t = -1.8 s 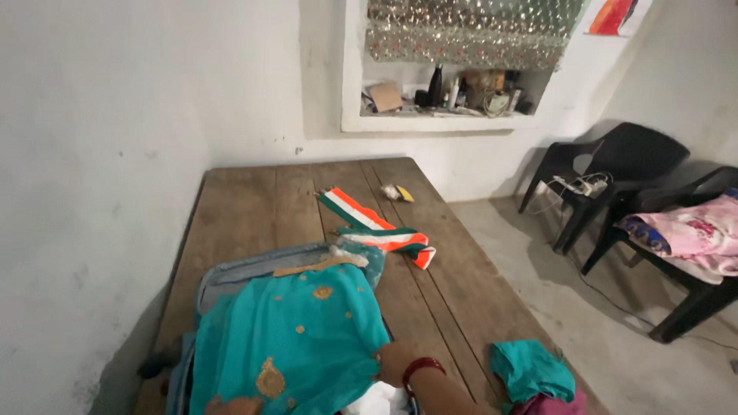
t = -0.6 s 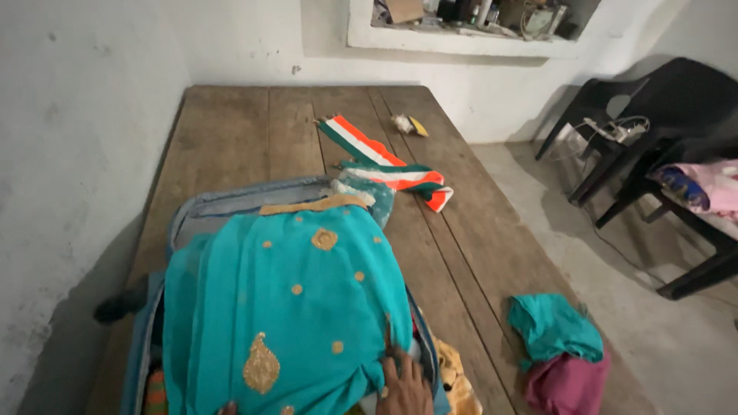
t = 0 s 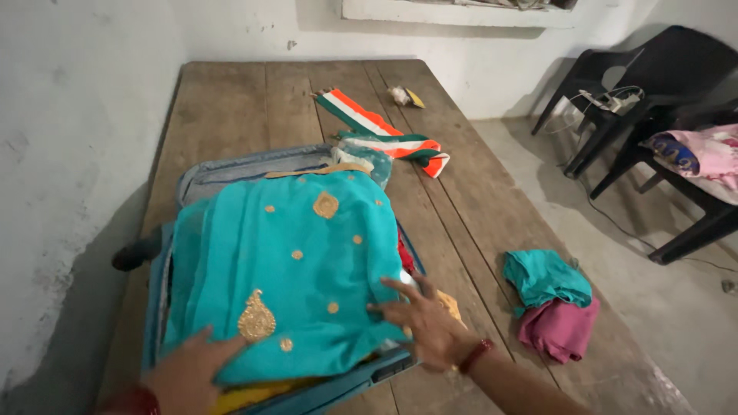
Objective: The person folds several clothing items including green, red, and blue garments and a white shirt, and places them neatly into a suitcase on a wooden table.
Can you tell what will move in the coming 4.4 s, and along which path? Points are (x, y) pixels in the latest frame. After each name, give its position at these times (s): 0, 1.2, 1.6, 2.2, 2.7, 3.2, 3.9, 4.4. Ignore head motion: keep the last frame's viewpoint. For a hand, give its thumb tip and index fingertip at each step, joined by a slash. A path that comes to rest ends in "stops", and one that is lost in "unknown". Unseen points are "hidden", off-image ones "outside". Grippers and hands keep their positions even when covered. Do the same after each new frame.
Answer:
turquoise saree with gold embroidery: (285, 277) (281, 249) (281, 257) (277, 264) (279, 263) (282, 261) (288, 258) (283, 267)
left hand: (223, 377)/(241, 341) (231, 291)/(188, 303) (213, 294)/(181, 295) (255, 297)/(234, 270) (300, 327)/(300, 277) (285, 322)/(285, 280) (253, 311)/(269, 278) (239, 342)/(276, 298)
right hand: (410, 347)/(396, 327) (367, 256)/(380, 267) (376, 256)/(383, 262) (382, 254)/(402, 243) (359, 284)/(372, 251) (334, 318)/(314, 282) (346, 305)/(335, 261) (364, 323)/(334, 290)

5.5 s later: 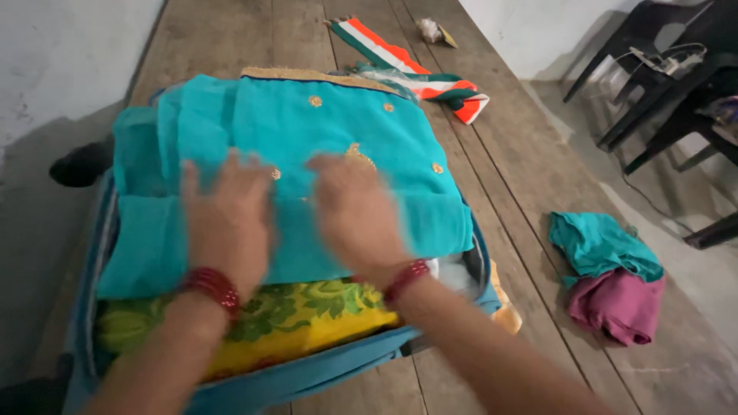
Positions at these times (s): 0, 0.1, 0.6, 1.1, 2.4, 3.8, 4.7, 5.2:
turquoise saree with gold embroidery: (291, 184) (283, 183) (279, 187) (285, 190) (284, 195) (294, 206) (282, 208) (286, 212)
left hand: (266, 202)/(261, 166) (281, 227)/(276, 179) (255, 233)/(245, 191) (234, 224)/(224, 173) (310, 281)/(303, 219) (246, 208)/(211, 210) (323, 239)/(316, 189) (310, 248)/(295, 189)
right hand: (322, 191)/(314, 169) (287, 209)/(283, 187) (330, 224)/(326, 188) (378, 218)/(376, 184) (354, 263)/(348, 207) (336, 219)/(322, 192) (333, 237)/(324, 197) (333, 290)/(322, 220)

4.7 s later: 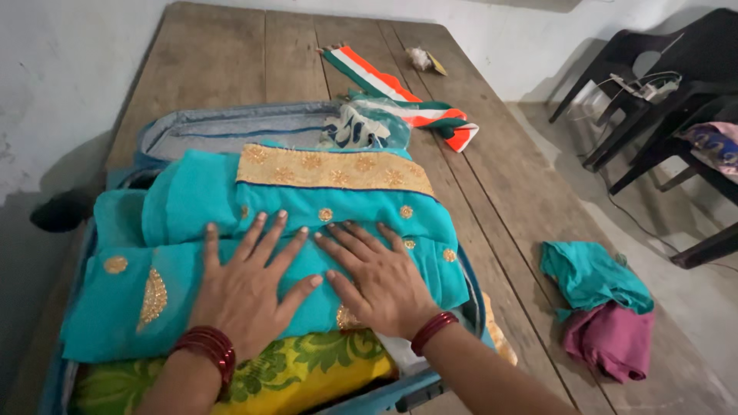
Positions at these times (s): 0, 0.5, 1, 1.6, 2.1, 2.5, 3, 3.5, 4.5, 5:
turquoise saree with gold embroidery: (277, 248) (280, 250) (281, 247) (277, 281) (275, 259) (274, 243) (272, 247) (278, 241) (288, 234) (262, 240)
left hand: (319, 279)/(312, 226) (306, 287)/(289, 224) (280, 341)/(287, 269) (256, 344)/(278, 294) (208, 262)/(205, 222) (226, 217)/(213, 203) (254, 206)/(244, 166) (302, 217)/(274, 191) (299, 220)/(273, 196) (198, 267)/(184, 290)
right hand: (330, 278)/(320, 234) (331, 335)/(318, 260) (344, 327)/(322, 266) (369, 363)/(340, 294) (369, 261)/(355, 213) (351, 219)/(340, 198) (345, 213)/(339, 201) (340, 209)/(336, 201) (336, 208)/(335, 196) (340, 204)/(336, 192)

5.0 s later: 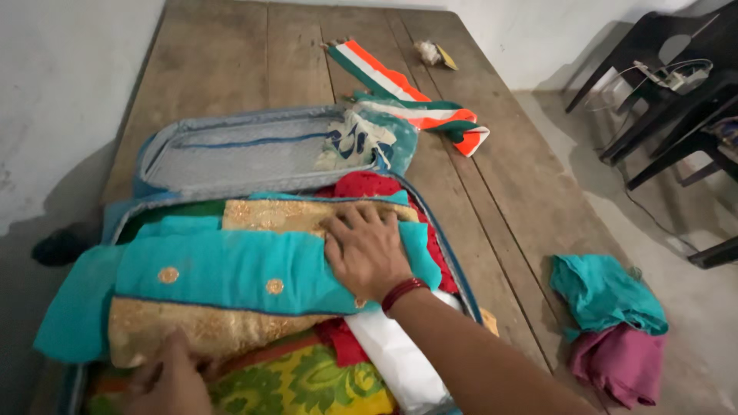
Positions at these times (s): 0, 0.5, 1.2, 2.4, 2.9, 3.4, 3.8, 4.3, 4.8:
turquoise saree with gold embroidery: (248, 277) (239, 270) (238, 280) (233, 298) (217, 302) (237, 274) (272, 285) (255, 292) (255, 297)
left hand: (183, 306)/(169, 327) (202, 276)/(165, 266) (264, 301)/(271, 304) (174, 234)/(191, 218) (147, 244)/(154, 228) (160, 251)/(202, 240) (235, 243)/(194, 247) (174, 281)/(159, 244) (183, 312)/(194, 305)
right hand: (328, 238)/(326, 222) (331, 239)/(330, 228) (300, 268)/(332, 231) (226, 298)/(252, 318) (252, 295)/(296, 275) (296, 274)/(298, 253) (317, 280)/(326, 255) (306, 270)/(317, 255) (329, 263)/(338, 242)

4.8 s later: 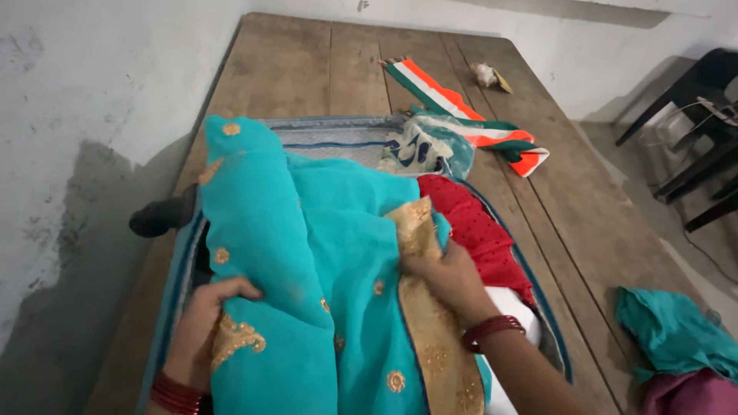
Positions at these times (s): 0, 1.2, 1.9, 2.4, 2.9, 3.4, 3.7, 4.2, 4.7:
turquoise saree with gold embroidery: (329, 288) (337, 274) (336, 267) (341, 247) (355, 249) (348, 267) (349, 271) (336, 271) (334, 275)
left hand: (263, 294)/(268, 291) (232, 239)/(215, 215) (249, 246)/(220, 210) (255, 240)/(232, 211) (249, 235)/(231, 210) (239, 232)/(224, 208) (248, 237)/(241, 202) (303, 194)/(282, 188) (303, 197)/(289, 205)
right hand: (404, 260)/(410, 242) (244, 239)/(240, 204) (254, 230)/(250, 194) (244, 225)/(239, 209) (238, 214)/(248, 219) (244, 209)/(271, 171) (249, 217)/(280, 192) (277, 234)/(277, 206) (283, 225)/(284, 201)

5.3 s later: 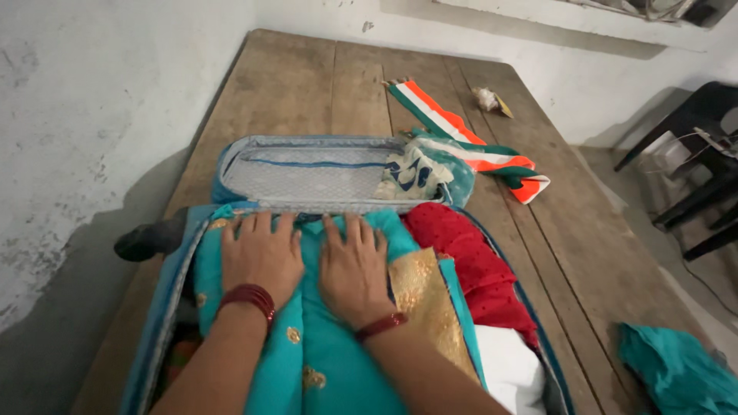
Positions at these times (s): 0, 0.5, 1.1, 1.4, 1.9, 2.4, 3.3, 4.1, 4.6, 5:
turquoise saree with gold embroidery: (323, 317) (327, 315) (329, 315) (337, 312) (336, 312) (329, 319) (332, 327) (295, 327) (305, 337) (330, 325)
left hand: (295, 233)/(285, 216) (317, 251)/(322, 240) (324, 235)/(325, 226) (336, 238)/(354, 212) (337, 246)/(346, 220) (286, 295)/(276, 229) (281, 288)/(212, 242) (322, 293)/(289, 277) (307, 294)/(294, 276) (355, 266)/(354, 255)
right hand: (322, 246)/(329, 215) (329, 259)/(332, 248) (338, 247)/(350, 235) (353, 245)/(374, 225) (353, 245)/(376, 232) (352, 248)/(375, 232) (389, 246)/(425, 215) (323, 226)/(309, 236) (362, 264)/(370, 265) (400, 247)/(398, 231)

